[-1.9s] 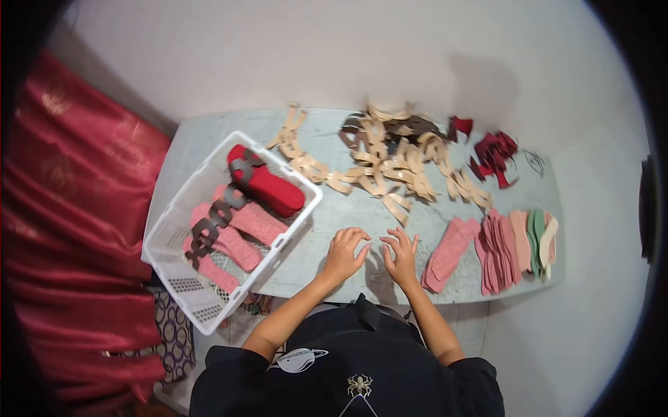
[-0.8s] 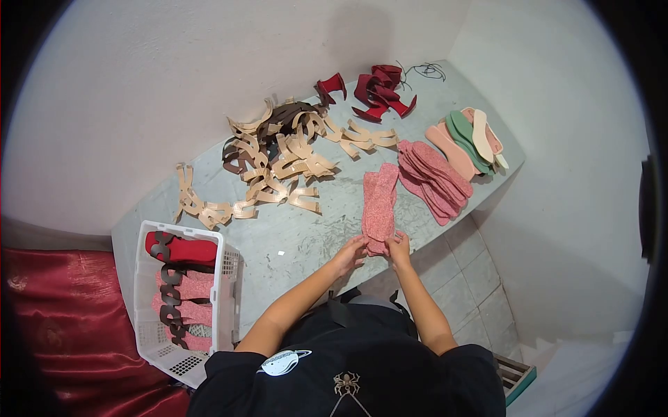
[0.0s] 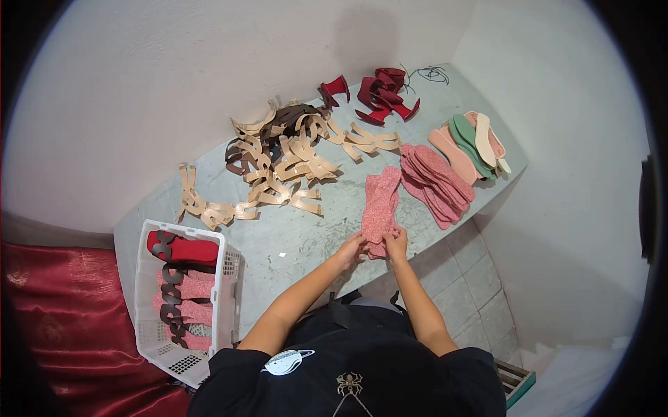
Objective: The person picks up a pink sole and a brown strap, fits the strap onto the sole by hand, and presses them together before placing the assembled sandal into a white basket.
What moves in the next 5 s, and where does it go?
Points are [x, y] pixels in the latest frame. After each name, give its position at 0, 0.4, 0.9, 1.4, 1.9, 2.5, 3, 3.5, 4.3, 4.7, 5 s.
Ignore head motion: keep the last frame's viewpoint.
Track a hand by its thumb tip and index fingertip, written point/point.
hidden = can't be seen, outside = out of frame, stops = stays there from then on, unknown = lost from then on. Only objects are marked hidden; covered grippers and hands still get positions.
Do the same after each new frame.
pink speckled sole: [380, 207] [376, 205] [345, 214] [289, 245] [249, 213] [247, 175] [260, 172] [268, 188] [288, 228] [298, 237] [291, 247]
dark brown H-shaped strap: [235, 154] [235, 154] [235, 154] [235, 154] [235, 154] [235, 154] [237, 151] [221, 138] [278, 204] [282, 227] [282, 236]
left hand: [365, 235]/[368, 231] [368, 233]/[368, 233] [314, 215]/[321, 216] [261, 211]/[271, 210] [246, 202]/[247, 197] [242, 165]/[245, 165] [218, 153]/[229, 153] [208, 140]/[213, 136] [266, 223]/[255, 210] [275, 206]/[245, 188] [279, 223]/[272, 200]
right hand: [384, 233]/[394, 226] [376, 235]/[387, 225] [364, 230]/[375, 214] [298, 241]/[298, 227] [271, 204]/[269, 204] [263, 179]/[261, 179] [276, 182]/[275, 178] [284, 195]/[284, 190] [306, 232]/[304, 221] [314, 233]/[308, 226] [310, 242]/[304, 237]

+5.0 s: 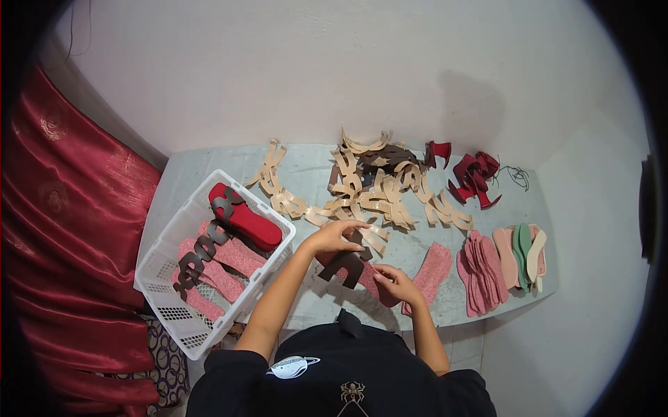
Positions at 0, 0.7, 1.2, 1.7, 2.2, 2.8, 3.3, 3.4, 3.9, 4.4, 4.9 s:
pink speckled sole: [364, 274] [364, 263] [362, 257] [360, 255] [355, 257] [357, 257] [356, 257] [354, 257] [351, 259] [351, 261] [356, 251]
dark brown H-shaped strap: [348, 257] [358, 206] [351, 231] [355, 228] [349, 230] [351, 228] [350, 226] [349, 229] [343, 234] [343, 235] [340, 244]
left hand: [361, 248]/[362, 224] [344, 208]/[338, 201] [343, 251]/[339, 234] [344, 253]/[343, 232] [337, 254]/[338, 236] [335, 250]/[337, 233] [332, 239]/[323, 221] [333, 229]/[318, 209] [341, 238]/[342, 203] [340, 240]/[343, 216] [339, 246]/[334, 239]
right hand: [376, 276]/[371, 269] [373, 270]/[370, 260] [374, 265]/[371, 254] [371, 266]/[369, 254] [367, 269]/[365, 256] [368, 268]/[365, 255] [367, 266]/[365, 254] [366, 268]/[363, 257] [365, 272]/[360, 260] [363, 272]/[358, 262] [374, 269]/[371, 259]

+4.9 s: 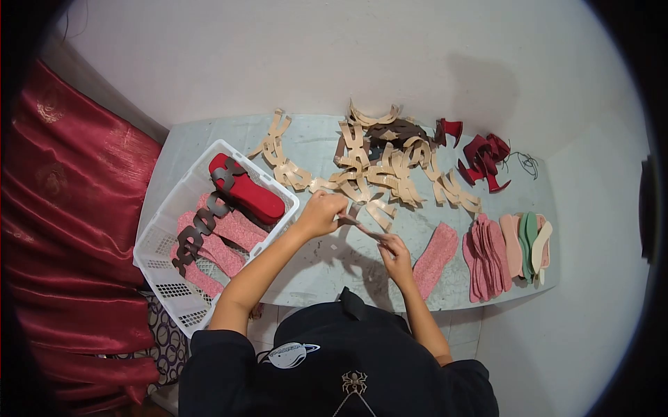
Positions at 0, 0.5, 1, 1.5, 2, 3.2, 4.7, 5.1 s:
pink speckled sole: [362, 227] [354, 258] stops
dark brown H-shaped strap: [345, 219] [337, 240] [335, 240] [335, 246] [336, 242] [336, 248] stops
left hand: [345, 221]/[341, 213] [327, 260]/[329, 256] [323, 285]/[328, 256] [323, 248]/[325, 239] [327, 236]/[326, 229] [325, 252]/[330, 247] [326, 267]/[326, 252] [310, 272]/[324, 249]
right hand: [380, 247]/[378, 236] [363, 272]/[356, 264] [359, 274]/[354, 263] [341, 269]/[342, 246] [341, 270]/[337, 248] [342, 263]/[337, 246] [339, 263]/[329, 247] [339, 263]/[330, 248]

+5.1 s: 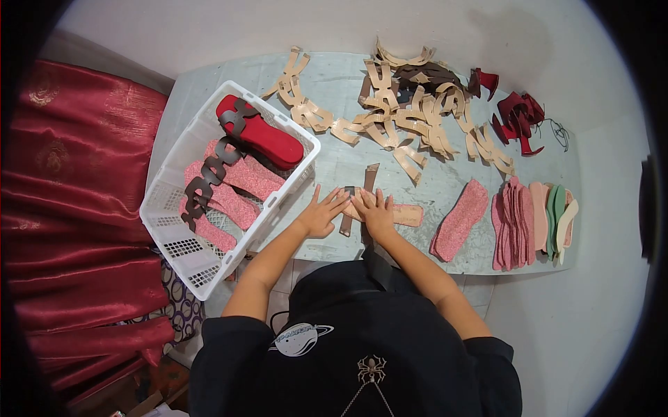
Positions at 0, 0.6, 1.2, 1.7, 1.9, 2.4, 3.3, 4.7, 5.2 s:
left hand: [330, 224]/[347, 199] [355, 227]/[349, 198] [352, 213]/[347, 204] [351, 208]/[347, 202] [351, 208]/[347, 202] [351, 208]/[343, 203] [352, 210]/[350, 187] [366, 227]/[351, 188] unknown
right hand: [362, 214]/[352, 197] [363, 215]/[352, 197] [360, 217]/[352, 197] [362, 216]/[353, 197] [362, 219]/[354, 197] [361, 222]/[357, 194] [360, 217]/[352, 201] [373, 178]/[373, 173] [369, 199]/[368, 193]

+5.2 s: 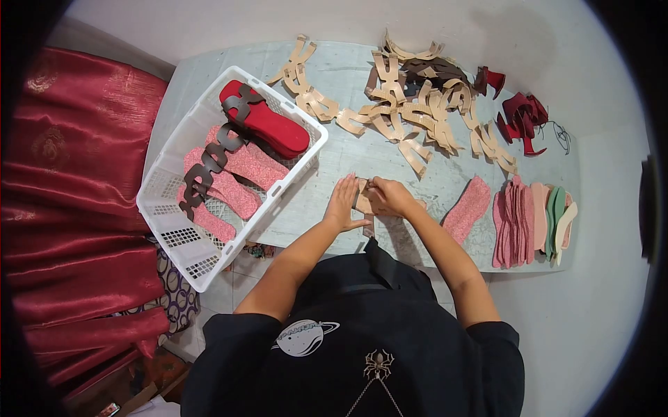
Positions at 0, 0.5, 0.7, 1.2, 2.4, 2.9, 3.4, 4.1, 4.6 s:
right hand: [374, 191]/[373, 185] [371, 202]/[371, 195] [371, 204]/[370, 197] [369, 208]/[368, 198] [367, 222]/[368, 200] [374, 247]/[369, 220] [375, 223]/[372, 217] [371, 221]/[372, 215] [373, 196]/[379, 191]

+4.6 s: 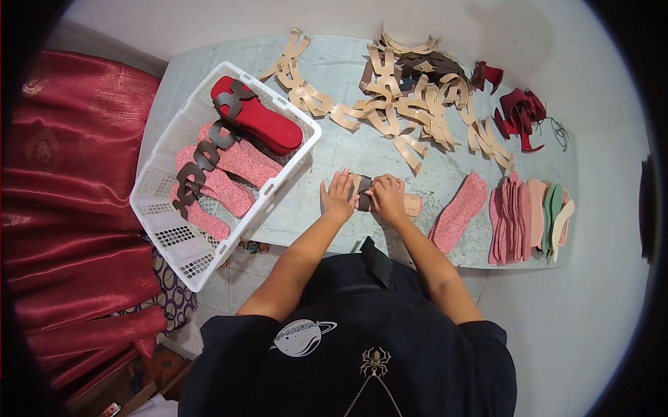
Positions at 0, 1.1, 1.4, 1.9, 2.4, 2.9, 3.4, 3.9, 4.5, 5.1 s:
right hand: [367, 193]/[374, 188] [367, 190]/[374, 186] [367, 189]/[375, 184] [367, 189]/[376, 182] [372, 214]/[371, 199] [363, 216]/[365, 196] stops

